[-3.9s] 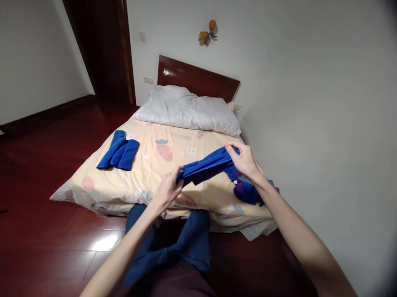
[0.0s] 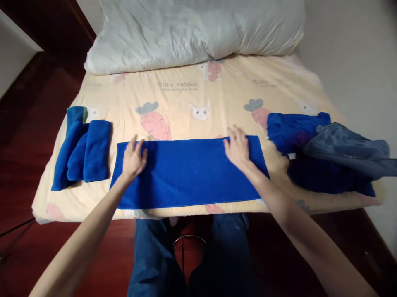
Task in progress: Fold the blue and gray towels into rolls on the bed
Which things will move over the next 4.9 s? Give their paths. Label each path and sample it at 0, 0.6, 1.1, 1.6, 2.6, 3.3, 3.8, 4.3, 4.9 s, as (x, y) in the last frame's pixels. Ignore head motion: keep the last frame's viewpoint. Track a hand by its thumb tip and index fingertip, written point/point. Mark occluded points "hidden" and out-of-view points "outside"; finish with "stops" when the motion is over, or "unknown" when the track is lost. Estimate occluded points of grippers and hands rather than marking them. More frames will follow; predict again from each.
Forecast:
blue towel: (189, 172) (186, 174) (186, 174) (186, 174) (186, 174) (188, 171) (180, 187) hidden hidden
left hand: (148, 151)/(145, 139) (151, 149)/(145, 139) (145, 177)/(143, 162) (124, 207)/(118, 190) (200, 218)/(199, 210) (196, 202)/(197, 207) (157, 227)/(161, 228) unknown
right hand: (225, 141)/(228, 128) (230, 146)/(233, 135) (243, 162)/(247, 147) (261, 187)/(267, 173) (231, 205)/(218, 196) (191, 139)/(191, 138) (205, 115)/(208, 113) unknown

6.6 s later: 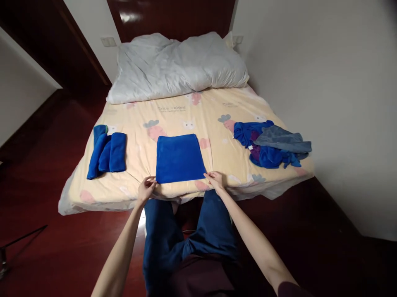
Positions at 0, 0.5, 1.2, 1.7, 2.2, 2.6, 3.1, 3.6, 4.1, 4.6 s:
blue towel: (180, 158) (181, 161) (181, 166) (183, 168) (183, 168) (183, 168) (183, 166) (182, 164) stops
left hand: (158, 182)/(155, 178) (156, 185)/(151, 181) (160, 172)/(156, 169) (162, 144)/(161, 144) (160, 142)/(160, 141) (163, 144)/(163, 143) (163, 145)/(163, 144) (160, 140)/(158, 139) (159, 185)/(156, 182) (156, 188)/(153, 184)
right hand: (202, 173)/(207, 176) (207, 177)/(214, 178) (200, 165)/(205, 163) (195, 141)/(196, 144) (198, 138)/(198, 141) (196, 139)/(197, 141) (196, 137)/(197, 139) (195, 136)/(196, 135) (206, 172)/(208, 172) (207, 177)/(210, 175)

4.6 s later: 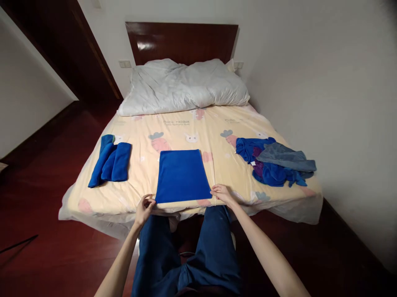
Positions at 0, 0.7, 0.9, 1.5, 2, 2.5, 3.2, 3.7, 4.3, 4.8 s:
left hand: (156, 200)/(154, 195) (176, 186)/(176, 175) (170, 190)/(167, 178) (175, 167)/(173, 158) (174, 158)/(169, 150) (151, 202)/(150, 191) (158, 208)/(164, 198) (161, 205)/(168, 195) (157, 203)/(162, 197) (155, 207)/(162, 199)
right hand: (210, 192)/(212, 190) (180, 183)/(181, 174) (191, 183)/(194, 173) (189, 162)/(190, 153) (196, 152)/(200, 147) (225, 193)/(223, 186) (211, 202)/(207, 192) (202, 200)/(195, 190) (205, 197)/(198, 195) (209, 203)/(202, 194)

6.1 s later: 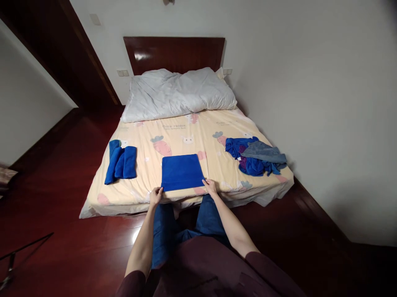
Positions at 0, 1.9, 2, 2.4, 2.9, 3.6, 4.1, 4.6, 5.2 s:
left hand: (163, 187)/(163, 190) (165, 188)/(170, 182) (165, 188)/(170, 182) (162, 198)/(168, 191) (163, 195)/(166, 190) (162, 190)/(161, 188) (162, 189)/(161, 189) (163, 188)/(162, 189) (168, 195)/(170, 185)
right hand: (203, 179)/(205, 184) (197, 183)/(193, 181) (197, 182)/(193, 180) (206, 190)/(201, 185) (204, 188)/(203, 185) (202, 183)/(205, 185) (201, 182)/(203, 184) (200, 181)/(202, 183) (198, 187)/(193, 180)

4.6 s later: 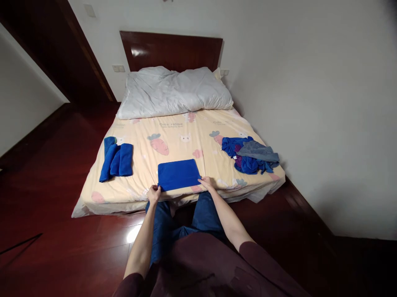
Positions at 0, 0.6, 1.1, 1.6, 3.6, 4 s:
left hand: (160, 185)/(159, 186) (165, 192)/(167, 182) (164, 187)/(168, 181) (161, 194)/(166, 185) unknown
right hand: (197, 179)/(199, 180) (195, 185)/(190, 178) (194, 181)/(188, 176) (199, 190)/(192, 182) (199, 179)/(199, 180) (198, 177)/(203, 183)

